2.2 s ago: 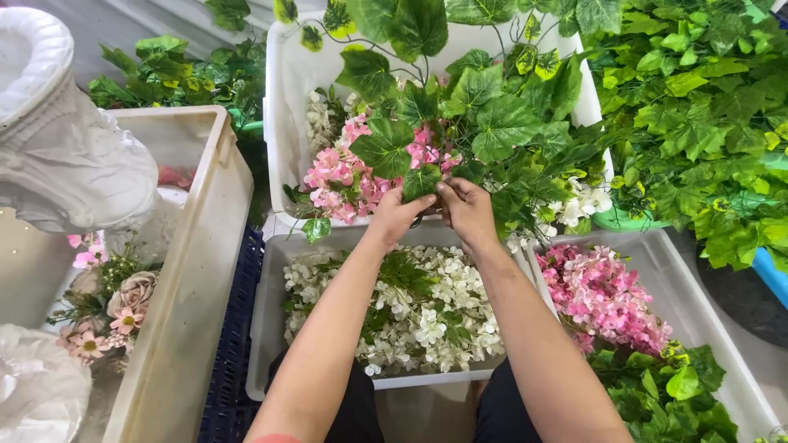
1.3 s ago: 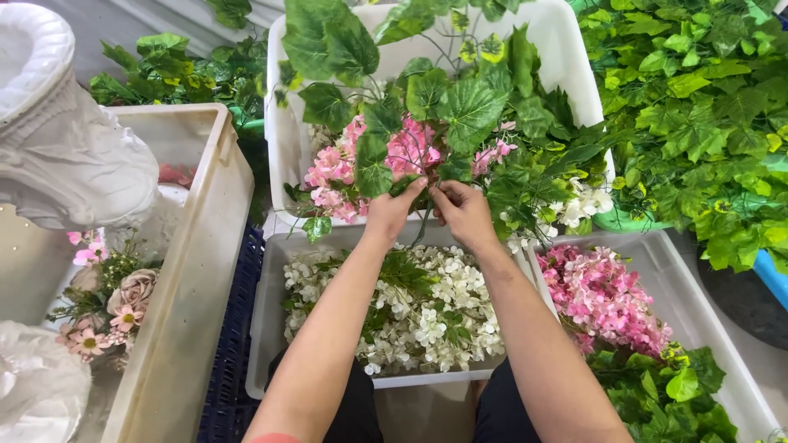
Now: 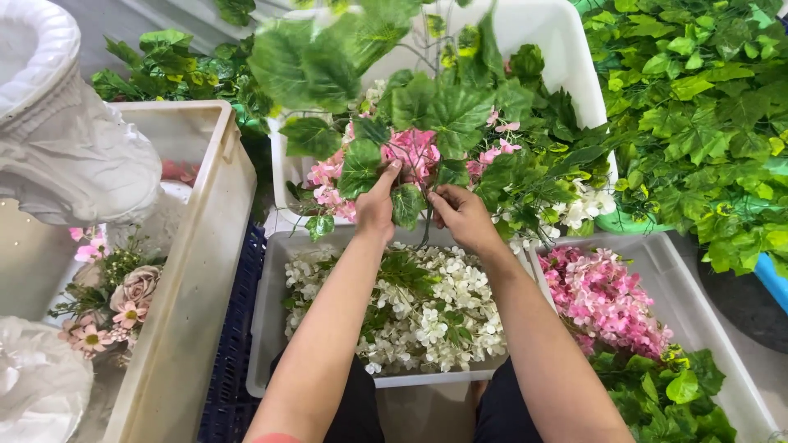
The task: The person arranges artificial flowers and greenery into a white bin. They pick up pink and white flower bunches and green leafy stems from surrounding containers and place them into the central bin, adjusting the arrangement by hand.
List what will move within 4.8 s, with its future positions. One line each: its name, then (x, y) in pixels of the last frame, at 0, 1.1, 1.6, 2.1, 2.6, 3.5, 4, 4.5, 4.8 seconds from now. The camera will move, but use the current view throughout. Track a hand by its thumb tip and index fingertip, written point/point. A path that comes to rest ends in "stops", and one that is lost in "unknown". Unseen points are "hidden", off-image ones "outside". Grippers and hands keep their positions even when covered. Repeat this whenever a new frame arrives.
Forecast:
large green ivy bunch: (406, 92) (401, 92) (480, 85) (581, 124) outside outside outside (680, 414) (670, 421)
left hand: (407, 156)/(400, 169) (420, 152)/(414, 155) (447, 200)/(448, 215) (490, 221)/(493, 228) (643, 302)/(624, 304) (658, 386)/(650, 383) (642, 407)/(644, 395) outside/(643, 420) (616, 440)/(625, 420)
right hand: (432, 199)/(430, 200) (434, 194)/(433, 196) (458, 180)/(455, 178) (565, 182)/(557, 186) (731, 320)/(726, 308) (709, 417)/(704, 417) (657, 427)/(654, 420) outside outside

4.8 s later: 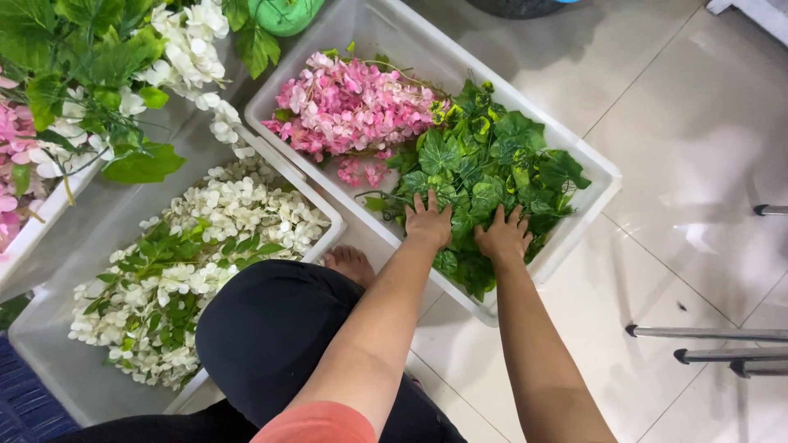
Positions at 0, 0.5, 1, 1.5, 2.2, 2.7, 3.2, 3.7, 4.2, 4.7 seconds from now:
large green ivy bunch: (492, 166) (490, 134) stops
left hand: (445, 232)/(447, 207) (444, 214)/(439, 190) (342, 150)/(314, 115) (16, 231)/outside outside/(16, 157) outside outside outside outside outside
right hand: (478, 227)/(503, 205) (472, 206)/(495, 188) (350, 157)/(370, 117) (96, 174)/(110, 148) (78, 118)/(97, 118) outside outside outside outside outside

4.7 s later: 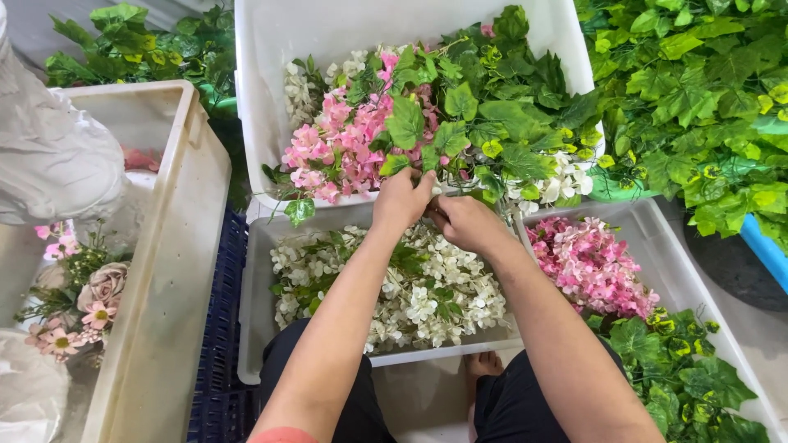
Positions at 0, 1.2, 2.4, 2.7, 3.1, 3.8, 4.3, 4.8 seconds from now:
small green ivy bunch: (449, 126) (398, 105) (407, 82) (406, 77) (409, 89) (403, 113) (397, 111) (454, 174)
left hand: (434, 176)/(421, 179) (396, 143)/(400, 144) (381, 144)/(396, 140) (388, 141)/(402, 140) (404, 148)/(405, 147) (387, 146)/(391, 152) (399, 156)/(403, 157) (407, 210)/(408, 211)
right hand: (436, 216)/(438, 214) (468, 180)/(464, 180) (519, 152)/(516, 143) (527, 146)/(523, 135) (558, 136)/(549, 118) (456, 186)/(459, 171) (409, 199)/(412, 208) (459, 144)/(471, 134)

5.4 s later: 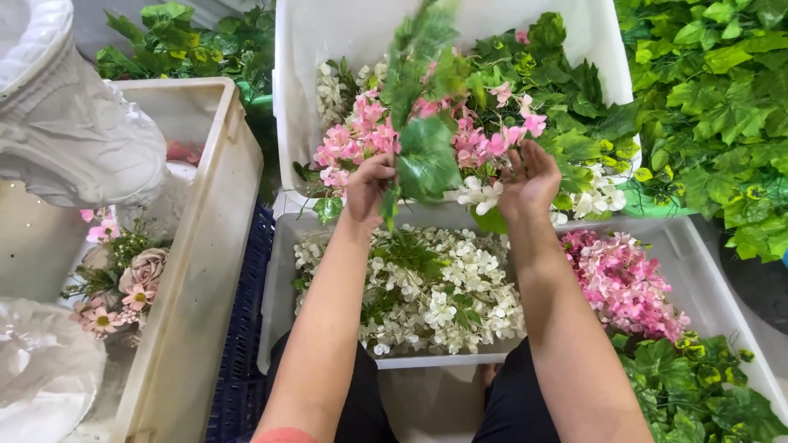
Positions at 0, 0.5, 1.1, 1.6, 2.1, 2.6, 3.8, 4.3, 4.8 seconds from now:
small green ivy bunch: (425, 111) (401, 103) (387, 97) (395, 99) (402, 90) (440, 100) (433, 95) (440, 94) (441, 103)
left hand: (393, 169)/(393, 172) (420, 162)/(424, 166) (416, 157)/(424, 158) (426, 160)/(433, 161) (393, 150)/(398, 152) (413, 173)/(415, 165) (438, 183)/(443, 167) (445, 185)/(446, 169) (437, 175)/(446, 168)
right hand: (543, 150)/(533, 141) (438, 214)/(427, 207) (417, 236)/(406, 220) (408, 213)/(406, 223) (450, 170)/(441, 193) (485, 168)/(468, 197) (446, 166)/(455, 173) (448, 165)/(470, 154) (447, 166)/(459, 161)

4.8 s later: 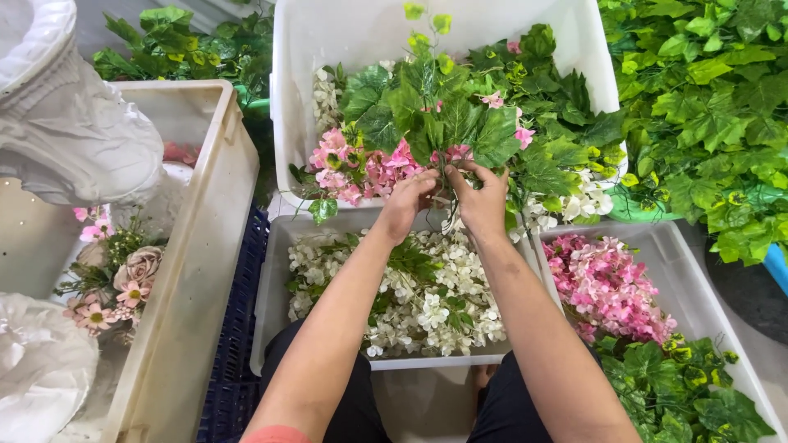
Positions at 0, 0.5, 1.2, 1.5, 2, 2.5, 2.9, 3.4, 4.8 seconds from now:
small green ivy bunch: (437, 108) (423, 115) (471, 106) (485, 112) (528, 132) (588, 170) (739, 237) (745, 385) (641, 401)
left hand: (433, 177)/(441, 171) (434, 174)/(434, 176) (433, 197)/(435, 190) (432, 200)/(432, 196) (470, 207)/(486, 189) (545, 251)/(558, 223) (687, 339)/(721, 299) outside/(742, 398) outside/(653, 429)
right hand: (443, 169)/(455, 164) (433, 184)/(462, 158) (450, 182)/(443, 180) (445, 182)/(456, 194) (473, 205)/(482, 207) (560, 227)/(558, 224) (719, 308)/(713, 295) (747, 412)/(743, 408) outside

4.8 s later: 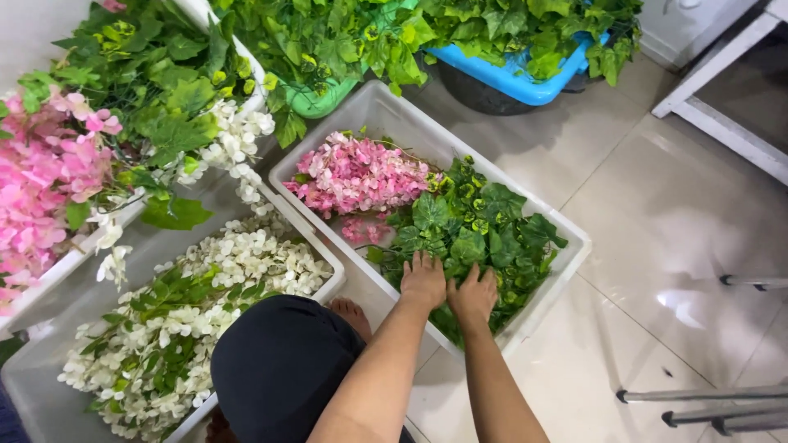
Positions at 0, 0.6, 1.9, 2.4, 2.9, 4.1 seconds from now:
small green ivy bunch: (462, 228) (456, 195) stops
pink flower bunch: (43, 178) (43, 178) (43, 178) (41, 191) (3, 184) (35, 193)
left hand: (437, 288)/(434, 258) (428, 252)/(424, 226) outside (16, 254)/(20, 246) outside/(5, 261) (11, 252)/outside
right hand: (450, 280)/(477, 264) (440, 248)/(457, 229) (3, 306)/outside (2, 265)/outside outside outside/(5, 220)

